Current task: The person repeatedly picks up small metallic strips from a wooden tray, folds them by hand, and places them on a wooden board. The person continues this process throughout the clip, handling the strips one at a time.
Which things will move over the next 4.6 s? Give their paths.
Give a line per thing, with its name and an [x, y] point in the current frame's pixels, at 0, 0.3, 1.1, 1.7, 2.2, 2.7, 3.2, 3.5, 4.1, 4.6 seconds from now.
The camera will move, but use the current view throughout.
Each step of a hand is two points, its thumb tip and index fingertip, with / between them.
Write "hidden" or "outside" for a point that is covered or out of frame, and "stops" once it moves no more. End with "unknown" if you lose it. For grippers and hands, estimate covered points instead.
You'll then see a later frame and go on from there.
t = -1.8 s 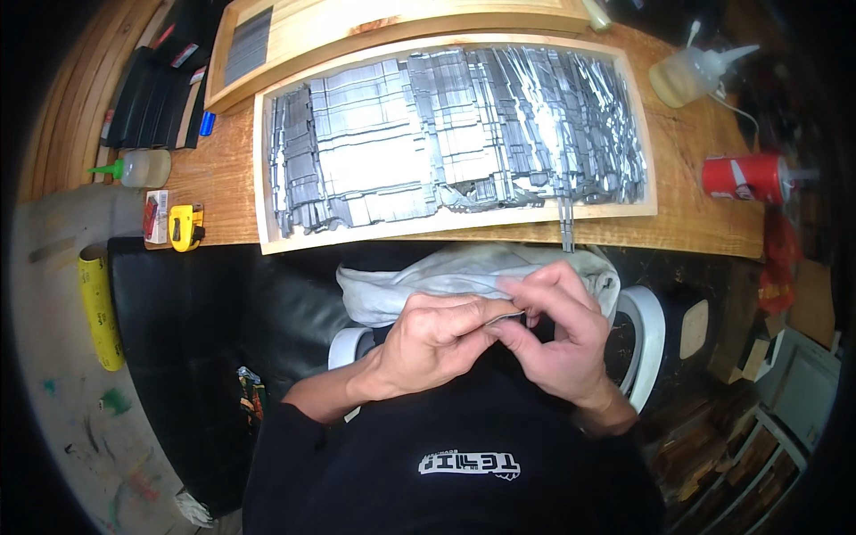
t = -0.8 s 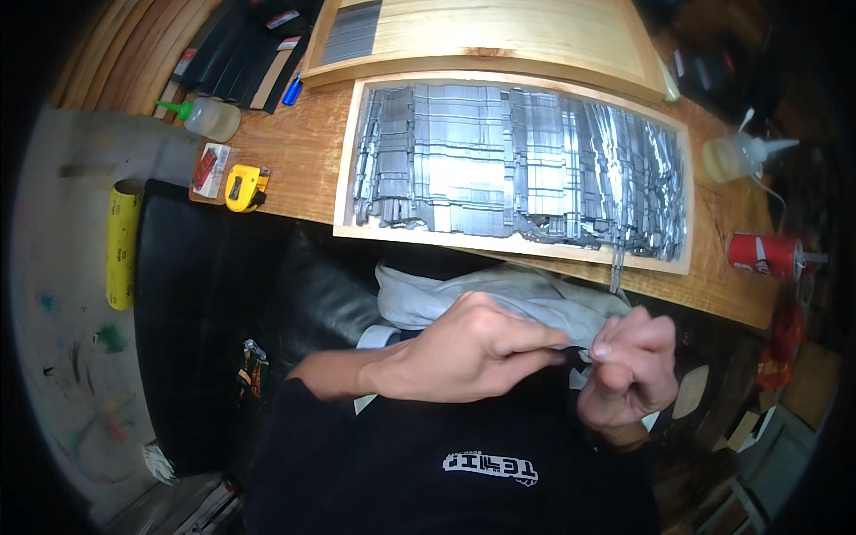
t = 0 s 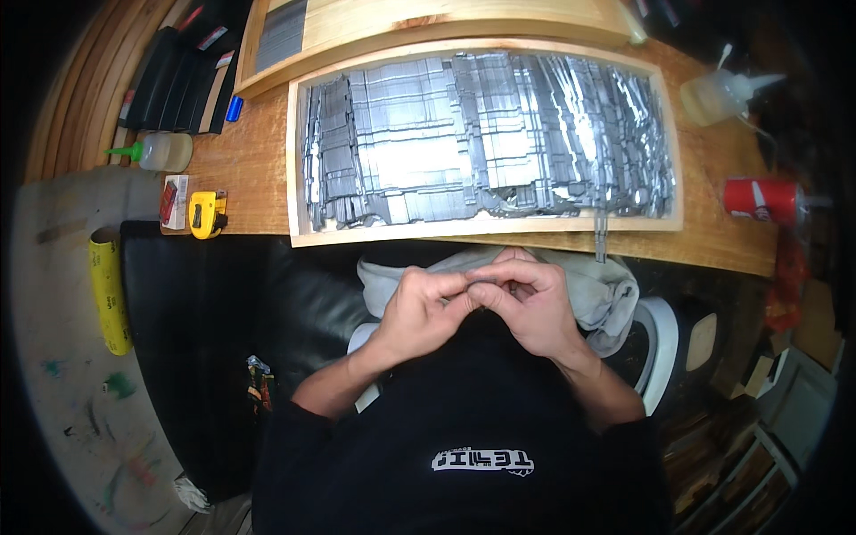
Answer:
bundle of thin metal strips: [473, 284] [458, 304] [462, 305] [485, 300] [518, 299] [531, 305] [543, 288] [535, 295] [541, 315] [517, 299]
light gray cloth: [498, 265] [498, 265] [498, 265] [498, 265] [556, 289] [573, 293] [572, 299] [576, 291] [566, 279] [551, 282]
left hand: [482, 296]/[487, 288] [473, 307]/[475, 293] [474, 307]/[475, 299] [496, 302]/[501, 296] [537, 280]/[529, 286] [543, 309]/[549, 297] [554, 292]/[557, 281] [550, 298]/[551, 290] [556, 310]/[563, 300] [523, 276]/[529, 271]
right hand: [472, 292]/[469, 278] [457, 308]/[455, 295] [465, 311]/[460, 296] [484, 305]/[492, 295] [611, 278]/[629, 269] [597, 287]/[586, 269] [573, 281]/[583, 260] [570, 275]/[571, 267] [568, 260]/[564, 272] [540, 360]/[555, 331]

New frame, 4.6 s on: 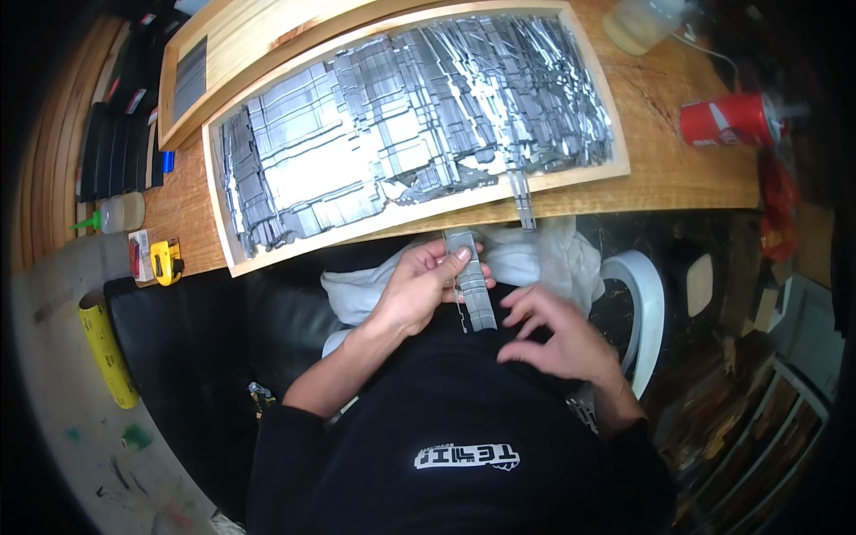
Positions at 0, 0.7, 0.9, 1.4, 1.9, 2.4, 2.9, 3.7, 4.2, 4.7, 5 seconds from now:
bundle of thin metal strips: [472, 281] [465, 280] [467, 294] [462, 282] [460, 285] [454, 256] [433, 306] [406, 300] [413, 298] [421, 295] [421, 295]
left hand: [472, 256]/[481, 250] [445, 253]/[474, 253] [469, 278]/[479, 264] [469, 272]/[473, 264] [470, 273]/[476, 262] [450, 250]/[477, 222] [445, 289]/[453, 285] [422, 299]/[426, 282] [429, 300]/[434, 288] [436, 298]/[441, 286] [435, 299]/[441, 285]
right hand: [507, 340]/[516, 308] [473, 351]/[471, 333] [471, 365]/[463, 344] [464, 355]/[458, 338] [469, 351]/[469, 336] [442, 264]/[424, 232] [433, 274]/[427, 273] [410, 302]/[405, 287] [415, 303]/[410, 290] [425, 304]/[414, 282] [422, 305]/[414, 286]

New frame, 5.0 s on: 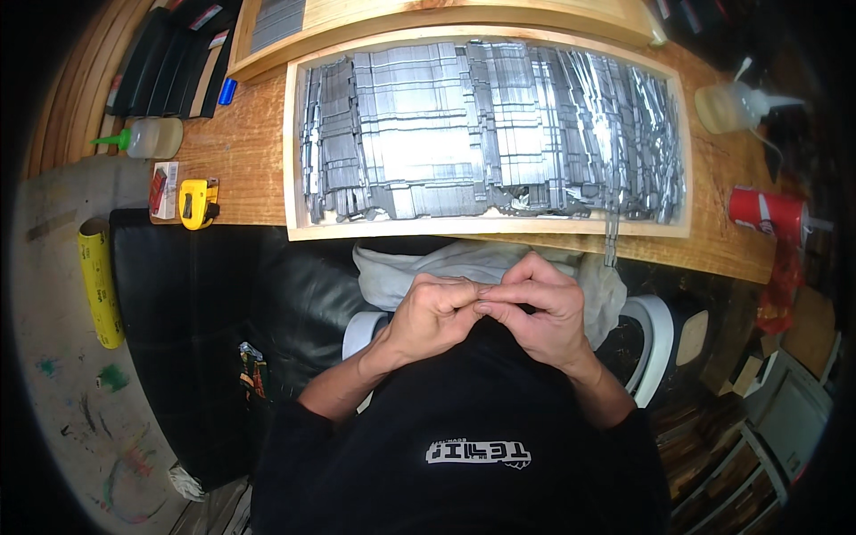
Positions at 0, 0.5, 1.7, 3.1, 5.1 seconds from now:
bundle of thin metal strips: [479, 300] [482, 300] [541, 312] [559, 281] [482, 300]
left hand: [489, 306]/[498, 293] [490, 305]/[502, 291] [502, 308]/[513, 283] [556, 285]/[577, 269] [486, 306]/[495, 294]
right hand: [480, 310]/[480, 291] [484, 309]/[486, 294] [567, 313]/[575, 301] [556, 302]/[569, 278] [479, 310]/[482, 294]

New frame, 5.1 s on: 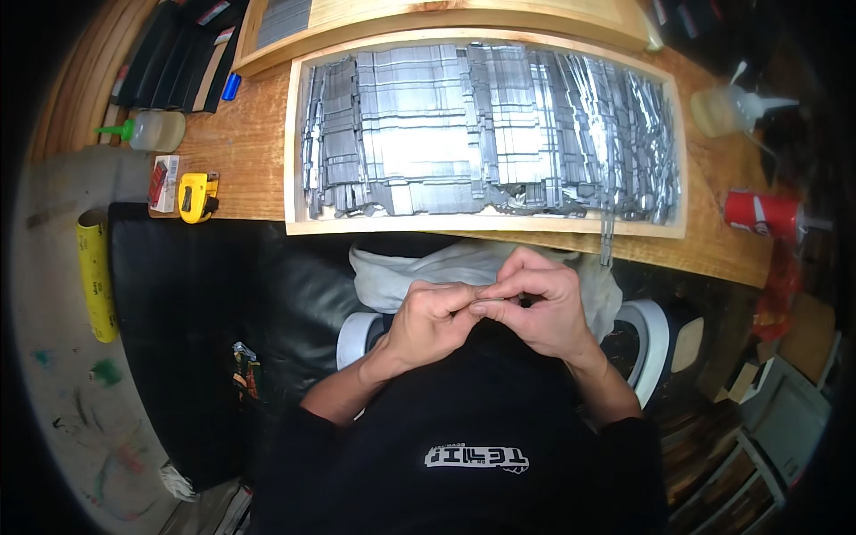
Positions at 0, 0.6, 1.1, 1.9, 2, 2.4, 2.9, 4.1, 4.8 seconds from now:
right hand: [476, 310]/[479, 294] [487, 304]/[491, 287] [488, 303]/[496, 291] [492, 299]/[499, 289] [492, 298]/[498, 289] [525, 304]/[533, 300] [662, 309]/[673, 306] [481, 308]/[481, 292] [490, 302]/[491, 288]

